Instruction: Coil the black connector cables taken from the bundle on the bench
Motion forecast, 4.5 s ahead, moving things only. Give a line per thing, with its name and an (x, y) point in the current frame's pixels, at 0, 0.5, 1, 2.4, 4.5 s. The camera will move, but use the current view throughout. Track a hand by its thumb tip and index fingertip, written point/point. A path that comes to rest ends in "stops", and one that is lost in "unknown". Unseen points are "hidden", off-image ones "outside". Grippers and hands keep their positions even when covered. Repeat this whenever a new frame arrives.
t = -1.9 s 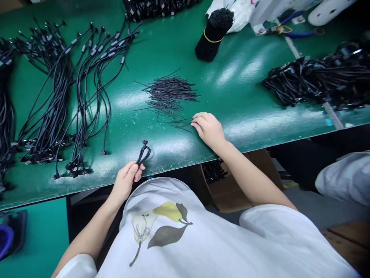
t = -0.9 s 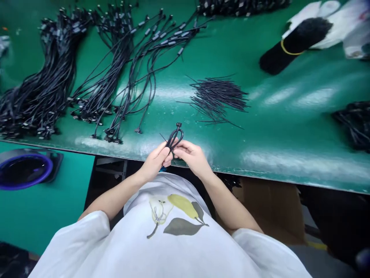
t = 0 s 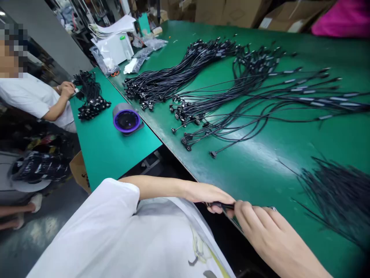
black connector cable: (228, 206) (246, 183) (260, 201) (251, 215) hidden
left hand: (238, 208)/(234, 215) (239, 187)/(253, 186) (253, 218)/(248, 228) (278, 215)/(264, 220) (257, 165)/(246, 161)
right hand: (243, 217)/(232, 210) (245, 190)/(243, 199) (261, 202)/(251, 207) (268, 215)/(268, 206) outside

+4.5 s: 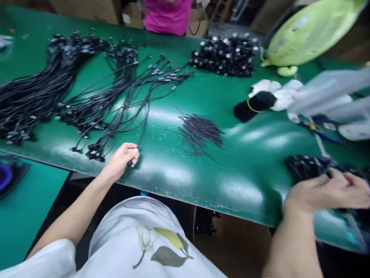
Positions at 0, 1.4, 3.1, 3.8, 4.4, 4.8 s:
black connector cable: (147, 108) (88, 142) (143, 168) (144, 179) (139, 198) (139, 204)
left hand: (139, 149)/(137, 147) (27, 148)/(47, 151) (135, 182)/(139, 178) (136, 191)/(141, 198) (140, 196)/(144, 208) (143, 201)/(146, 209)
right hand: (203, 143)/(198, 137) (130, 133)/(138, 137) (127, 161)/(126, 168) (127, 152)/(128, 160) (126, 171)/(129, 186) (147, 177)/(143, 187)

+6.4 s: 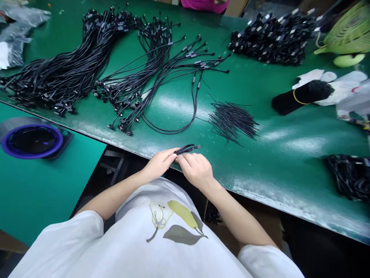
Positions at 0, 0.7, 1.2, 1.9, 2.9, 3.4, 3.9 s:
black connector cable: (184, 151) (175, 158) (175, 155) (182, 143) (182, 150) (174, 144) (176, 141)
left hand: (177, 154)/(183, 151) (178, 161)/(183, 153) (177, 159)/(183, 157) (181, 148)/(186, 158) (183, 157)/(186, 148) (168, 136)/(177, 138) (176, 139)/(181, 144)
right hand: (180, 157)/(180, 157) (184, 163)/(180, 162) (182, 160)/(179, 159) (185, 146)/(184, 152) (183, 153)/(183, 167) (172, 156)/(178, 140) (184, 154)/(178, 149)

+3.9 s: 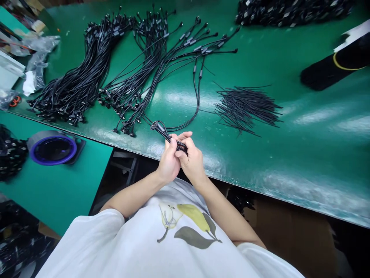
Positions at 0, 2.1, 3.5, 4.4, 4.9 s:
black connector cable: hidden hidden (160, 115) (157, 122) (180, 138)
left hand: (173, 138)/(178, 142) (203, 213)/(240, 220) (131, 100)/(135, 103) (125, 118)/(132, 118) (177, 147)/(180, 152)
right hand: (178, 153)/(177, 147) (302, 103)/(294, 98) unknown

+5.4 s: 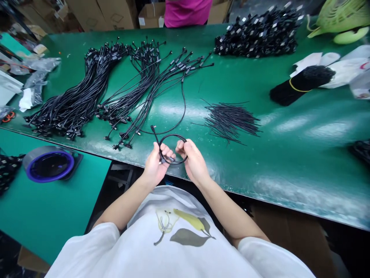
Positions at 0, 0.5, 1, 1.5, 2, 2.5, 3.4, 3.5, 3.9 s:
black connector cable: (172, 149) (174, 152) (179, 166) (185, 171) (178, 161) (180, 188) (180, 182) (180, 184) (183, 184)
left hand: (157, 141)/(163, 153) (162, 147)/(170, 156) (182, 173)/(182, 182) (183, 162)/(188, 182) (182, 164)/(179, 175) (191, 181)/(191, 189) (186, 176)/(188, 189) (187, 178)/(189, 191) (189, 185)/(186, 192)
right hand: (185, 141)/(182, 148) (186, 138)/(186, 144) (179, 144)/(178, 147) (191, 138)/(182, 146) (191, 160)/(183, 152) (190, 175)/(194, 176) (192, 177)/(187, 173) (193, 178)/(186, 174) (190, 185)/(195, 187)

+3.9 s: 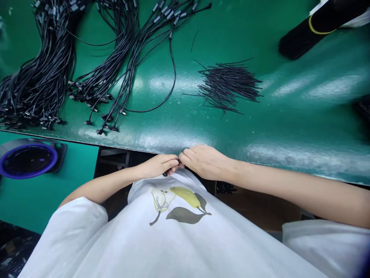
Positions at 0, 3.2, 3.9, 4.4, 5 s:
black connector cable: (175, 162) (154, 123) (165, 162) (174, 165) (175, 174)
black twist tie: hidden (238, 108) (175, 159) hidden hidden
left hand: (181, 163)/(179, 169) (150, 130)/(154, 137) (163, 169)/(168, 171) (169, 172)/(174, 164) (170, 180)/(165, 184)
right hand: (183, 162)/(188, 163) (239, 113)/(236, 108) (180, 161)/(177, 158) (170, 179)/(165, 180) (175, 188)/(159, 188)

